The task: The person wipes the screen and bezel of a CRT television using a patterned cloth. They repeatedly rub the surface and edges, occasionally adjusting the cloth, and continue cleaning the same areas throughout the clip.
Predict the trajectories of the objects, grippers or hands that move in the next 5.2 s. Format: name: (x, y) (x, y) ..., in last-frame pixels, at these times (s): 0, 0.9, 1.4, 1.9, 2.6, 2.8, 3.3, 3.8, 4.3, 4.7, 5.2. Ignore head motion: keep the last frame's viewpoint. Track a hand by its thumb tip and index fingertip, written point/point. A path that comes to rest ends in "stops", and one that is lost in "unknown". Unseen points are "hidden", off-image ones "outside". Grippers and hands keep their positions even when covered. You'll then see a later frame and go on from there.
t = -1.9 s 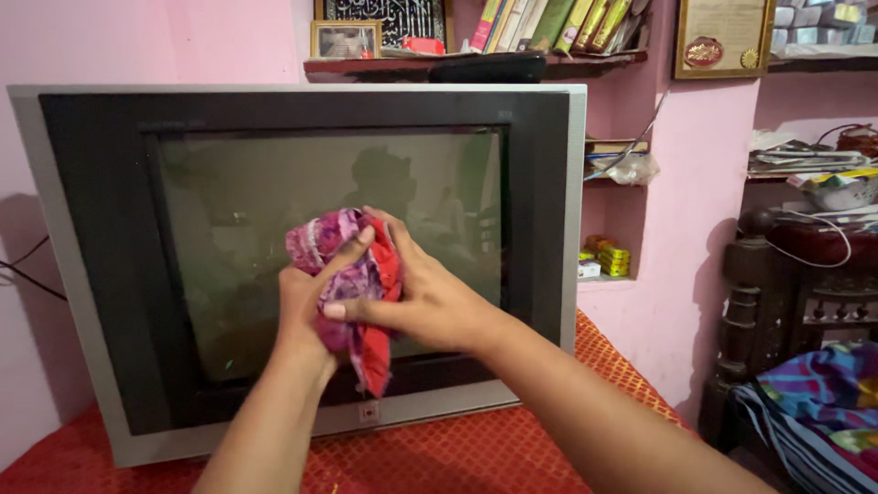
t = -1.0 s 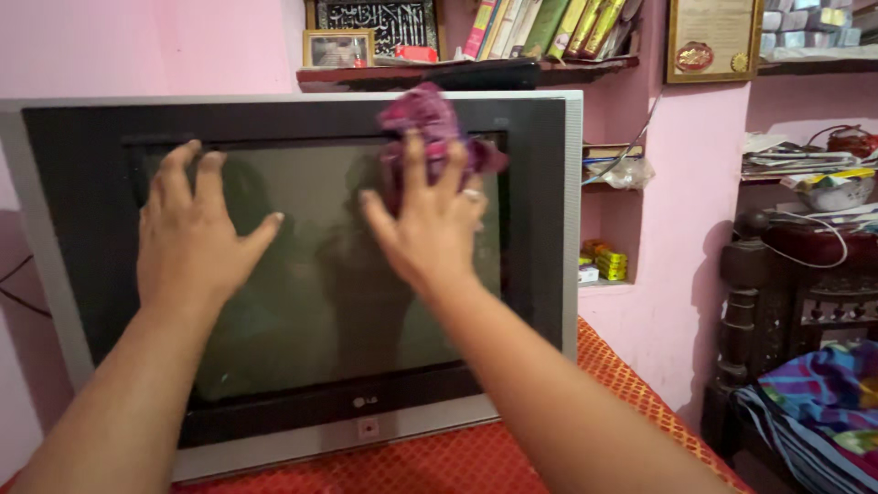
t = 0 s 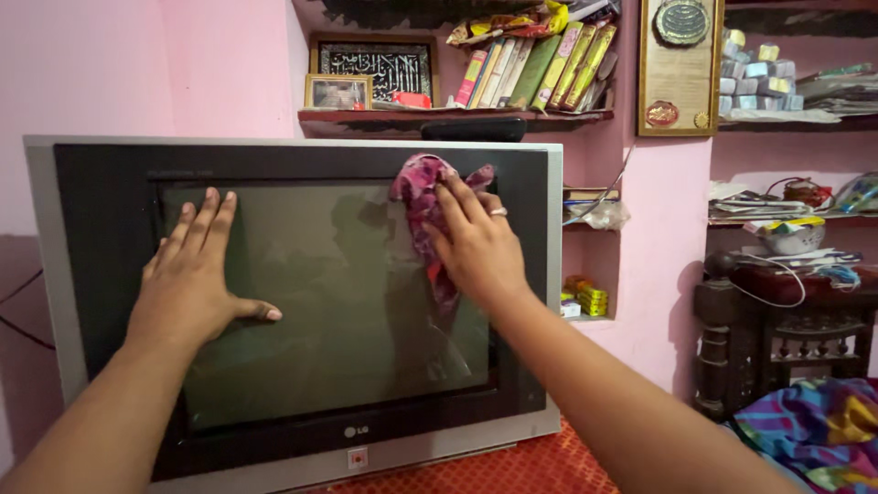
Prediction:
purple and pink patterned cloth: (434, 213) (381, 222) (470, 226) (482, 311) (470, 288) (459, 206) (484, 352) (349, 395) (416, 387) (404, 324) (263, 293)
left hand: (281, 321)/(226, 192) (274, 324)/(217, 195) (328, 336)/(279, 201) (392, 329)/(370, 203) (386, 331)/(365, 206) (385, 332)/(364, 208) (348, 361)/(352, 240) (232, 397)/(222, 305) (197, 425)/(217, 315) (345, 385)/(310, 321) (255, 301)/(226, 262)
right hand: (429, 230)/(441, 186) (369, 235)/(377, 195) (459, 230)/(478, 197) (474, 323)/(482, 287) (472, 287)/(474, 258) (457, 201)/(470, 180) (488, 366)/(484, 345) (368, 416)/(343, 400) (452, 410)/(421, 398) (426, 345)/(431, 278) (385, 315)/(353, 290)

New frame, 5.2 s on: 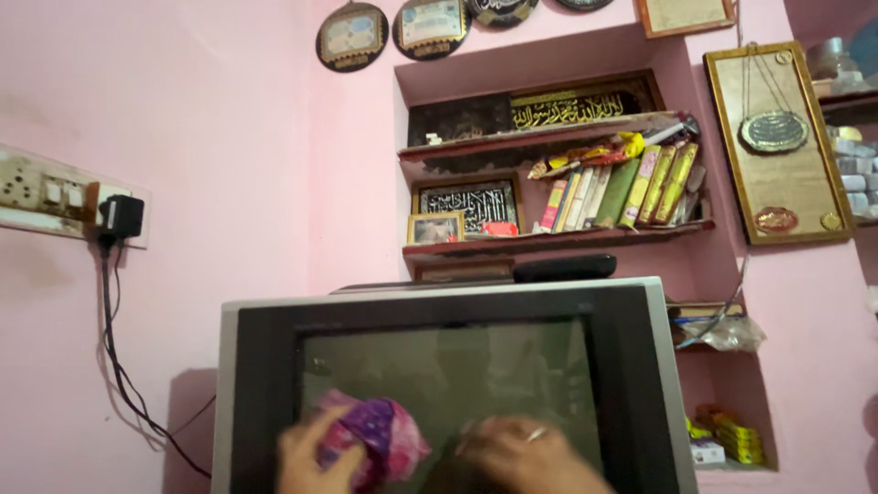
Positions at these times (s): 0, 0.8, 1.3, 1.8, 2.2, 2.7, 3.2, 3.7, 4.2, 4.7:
purple and pink patterned cloth: (370, 439) (427, 403) (461, 382) (419, 392) (347, 408) (505, 377) (389, 374) (368, 372) (510, 358) (359, 381)
left hand: (363, 447)/(343, 408) (404, 461)/(429, 383) (447, 399)/(472, 366) (409, 420)/(426, 368) (355, 440)/(341, 382) (506, 383)/(516, 368) (395, 399)/(383, 345) (395, 398)/(355, 352) (518, 367)/(523, 340) (372, 409)/(354, 354)
right hand: (483, 470)/(453, 441) (515, 416)/(524, 347) outside/(530, 350) outside/(535, 348) outside/(537, 351) outside/(530, 354) outside/(533, 359) outside/(538, 360) outside/(535, 377) outside/(539, 362)

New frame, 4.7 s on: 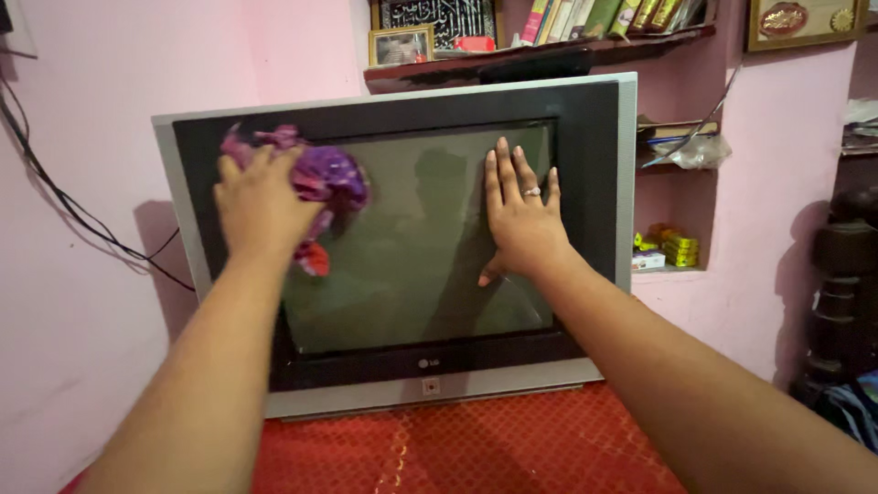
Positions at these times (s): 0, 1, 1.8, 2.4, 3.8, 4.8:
purple and pink patterned cloth: (305, 181) (293, 225) (372, 293) (446, 210) (579, 142) (590, 182)
left hand: (322, 209)/(295, 153) (300, 250)/(283, 194) (366, 311)/(356, 259) (430, 241)/(440, 186) (452, 272)/(454, 139) (469, 275)/(450, 170)
right hand: (488, 288)/(496, 155) (484, 291)/(492, 162) (483, 291)/(490, 163) (484, 302)/(491, 179) (580, 170)/(584, 99) (593, 218)/(585, 154)

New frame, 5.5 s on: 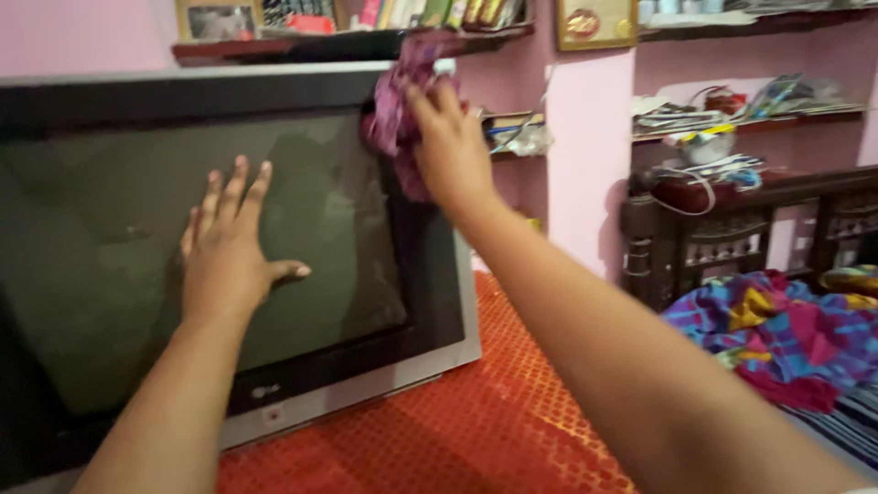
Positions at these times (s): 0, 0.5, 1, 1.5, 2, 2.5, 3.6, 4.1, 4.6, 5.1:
purple and pink patterned cloth: (409, 117) (423, 181) (424, 140) (412, 104) (414, 75) (442, 197) (428, 221) (420, 153) (423, 184) (416, 181)
left hand: (306, 279)/(264, 168) (309, 281)/(261, 170) (308, 281)/(261, 173) (310, 281)/(262, 174) (307, 279)/(260, 177) (309, 283)/(261, 179) (357, 283)/(349, 153) (353, 283)/(347, 155) (356, 285)/(349, 161) (353, 281)/(344, 164)
right hand: (431, 147)/(409, 89) (437, 211)/(415, 159) (438, 164)/(423, 101) (426, 135)/(421, 67) (423, 97)/(411, 38) (455, 219)/(446, 157) (437, 244)/(415, 197) (426, 180)/(414, 121) (406, 212)/(415, 144) (408, 196)/(414, 146)

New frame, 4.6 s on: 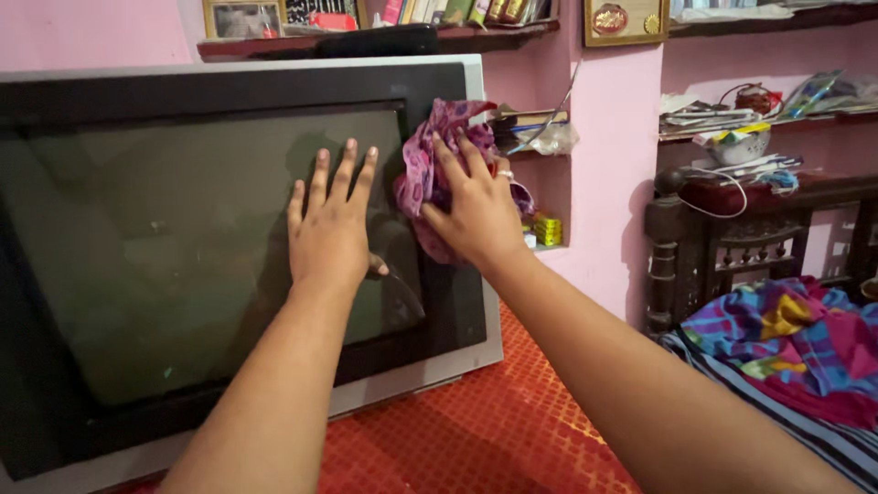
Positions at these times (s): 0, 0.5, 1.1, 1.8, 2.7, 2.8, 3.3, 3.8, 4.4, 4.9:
purple and pink patterned cloth: (446, 176) (438, 173) (445, 221) (435, 172) (443, 224) (450, 268) (448, 329) (466, 331) (398, 372) (397, 369)
left hand: (376, 277)/(372, 152) (374, 273)/(367, 154) (375, 271)/(367, 159) (371, 275)/(363, 158) (375, 290)/(354, 205) (376, 338)/(355, 255) (341, 399)/(347, 331) (330, 407)/(343, 335) (330, 411)/(342, 339) (322, 408)/(324, 347)
right hand: (427, 204)/(439, 135) (430, 188)/(437, 137) (441, 240)/(440, 190) (434, 194)/(425, 132) (423, 249)/(442, 182) (431, 303)/(447, 234) (454, 360)/(437, 313) (479, 359)/(481, 299) (424, 392)/(399, 367) (426, 394)/(403, 351)

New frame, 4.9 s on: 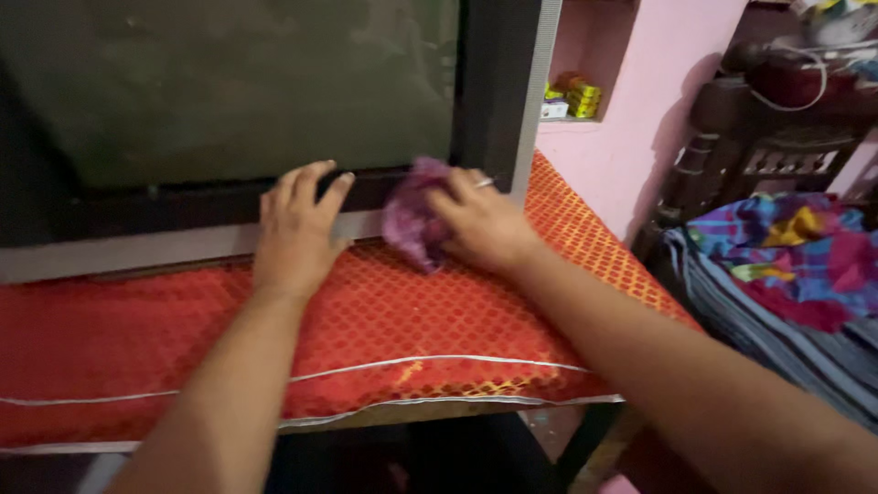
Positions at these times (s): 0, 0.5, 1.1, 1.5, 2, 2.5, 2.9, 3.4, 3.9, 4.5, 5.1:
purple and pink patterned cloth: (420, 214) (469, 205) (402, 228) (471, 207) (414, 231) (451, 218) (412, 224) (437, 219) (427, 204) (393, 223) (427, 232)
right hand: (445, 243)/(428, 196) (483, 221)/(485, 175) (432, 251)/(404, 214) (492, 222)/(488, 165) (452, 243)/(416, 208) (491, 224)/(460, 183) (448, 238)/(413, 215) (465, 227)/(440, 185) (466, 211)/(431, 186) (426, 226)/(381, 209) (454, 234)/(433, 205)

